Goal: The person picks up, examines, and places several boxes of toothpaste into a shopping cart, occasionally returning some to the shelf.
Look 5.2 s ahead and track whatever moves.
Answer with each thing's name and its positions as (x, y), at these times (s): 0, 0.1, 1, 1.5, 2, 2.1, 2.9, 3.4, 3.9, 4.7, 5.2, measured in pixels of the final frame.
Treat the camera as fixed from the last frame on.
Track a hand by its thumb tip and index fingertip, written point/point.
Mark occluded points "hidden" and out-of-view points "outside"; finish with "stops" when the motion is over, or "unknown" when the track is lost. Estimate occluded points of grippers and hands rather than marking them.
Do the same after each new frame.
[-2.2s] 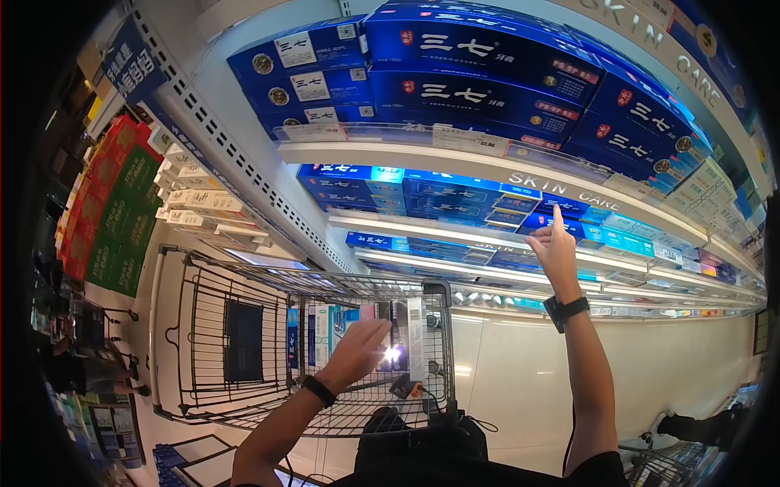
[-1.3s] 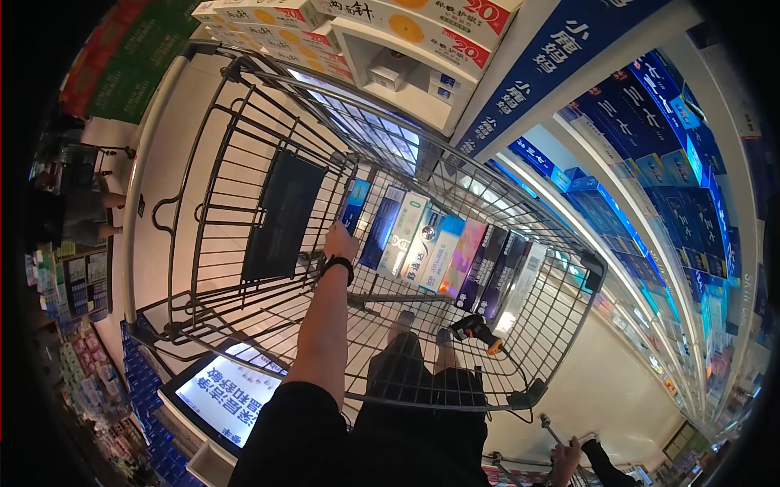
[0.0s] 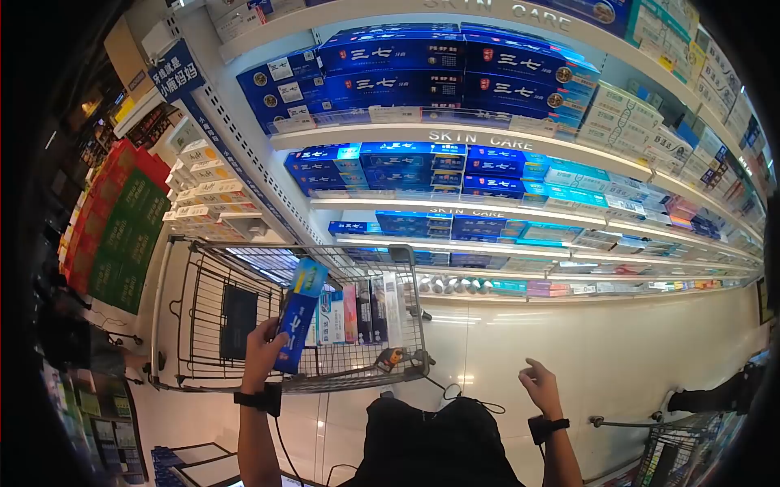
blue Sanqi toothpaste box: (300, 314) (344, 320) (547, 340) (529, 336) (513, 309) (518, 295) (526, 186) (516, 178) (510, 177) stops
left hand: (287, 334)/(281, 318) (325, 343)/(322, 322) (495, 343)/(489, 310) (474, 344)/(465, 315) (448, 303)/(450, 279) (454, 289)/(456, 266) (487, 186)/(486, 193) (480, 181)/(480, 191) (474, 184)/(473, 189) stops
right hand: (521, 376)/(528, 359) (518, 365)/(523, 344) (606, 327)/(589, 321) (585, 336)/(570, 328) (560, 331)/(565, 305) (564, 318)/(571, 292) (563, 203)/(569, 182) (550, 193)/(554, 173) (545, 190)/(549, 169) (544, 191)/(547, 172) (545, 190)/(549, 175)

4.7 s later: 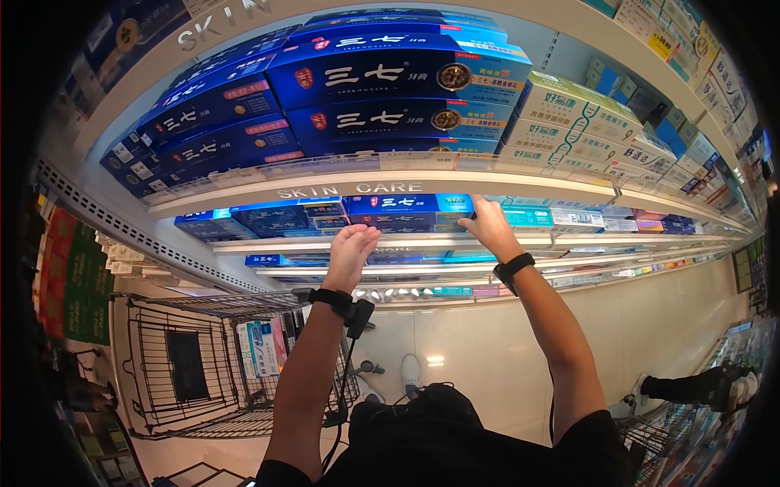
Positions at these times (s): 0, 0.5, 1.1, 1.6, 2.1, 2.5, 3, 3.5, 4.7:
blue Sanqi toothpaste box: (245, 351) (245, 351) (245, 351) (245, 351) (245, 351) (247, 349) (247, 347) (218, 348) (371, 374)
left hand: (364, 231)/(366, 226) (363, 230)/(365, 227) (364, 230)/(366, 228) (310, 335)/(310, 332) (217, 352)/(214, 350) (247, 352)/(236, 347) (250, 349)/(240, 342) (217, 348)/(211, 341) (328, 399)/(332, 353)
right hand: (461, 221)/(466, 195) (462, 220)/(469, 199) (463, 222)/(469, 198) (475, 286)/(478, 253) (432, 381)/(436, 363) (429, 425)/(446, 414) (400, 429)/(420, 423) (411, 426)/(426, 416) (453, 402)/(436, 376)

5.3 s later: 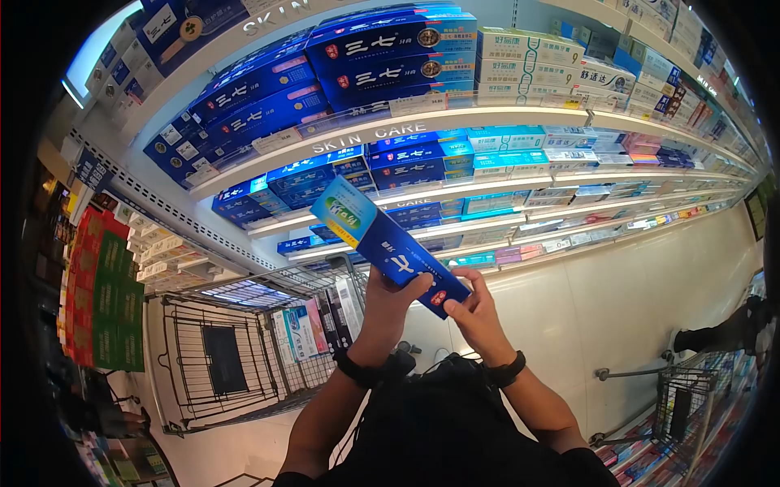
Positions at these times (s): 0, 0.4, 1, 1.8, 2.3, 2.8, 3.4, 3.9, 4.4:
blue Sanqi toothpaste box: (390, 250) (419, 258) (452, 177) (435, 149) (423, 151) stops
left hand: (425, 281)/(406, 253) (387, 289)/(391, 249) (425, 195)/(430, 162) (411, 246)/(412, 222) (403, 268)/(399, 246) (403, 277)/(398, 255) unknown
right hand: (446, 306)/(452, 272) (467, 273)/(492, 209) (498, 197)/(502, 168) (476, 154)/(485, 145) (463, 147)/(471, 135) (468, 159)/(469, 137) (469, 157)/(468, 138) (493, 171)/(490, 147) (646, 339)/(599, 273)

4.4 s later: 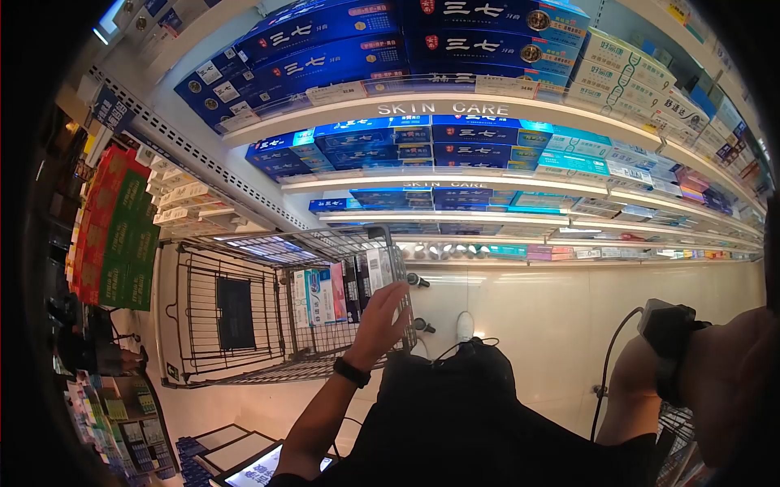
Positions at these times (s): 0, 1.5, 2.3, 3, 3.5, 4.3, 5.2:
left hand: (407, 310)/(407, 287) (361, 354)/(361, 335) (364, 355)/(361, 336) (409, 369)/(409, 349) (404, 377)/(403, 357) (274, 281)/(269, 265) (304, 300)/(297, 300)

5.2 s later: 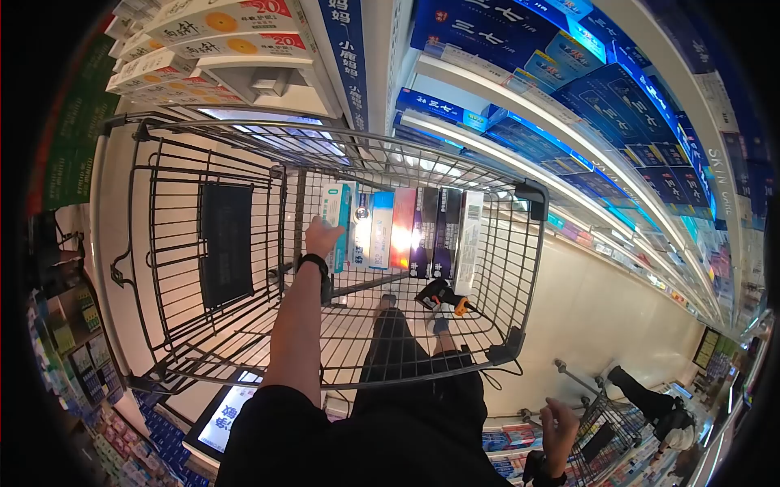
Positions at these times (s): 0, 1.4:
white and teal toothpaste box: (334, 225) (666, 412)
left hand: (342, 230)/(327, 226) (648, 390)/(656, 357)
right hand: (545, 411)/(550, 402) (670, 408)/(673, 379)

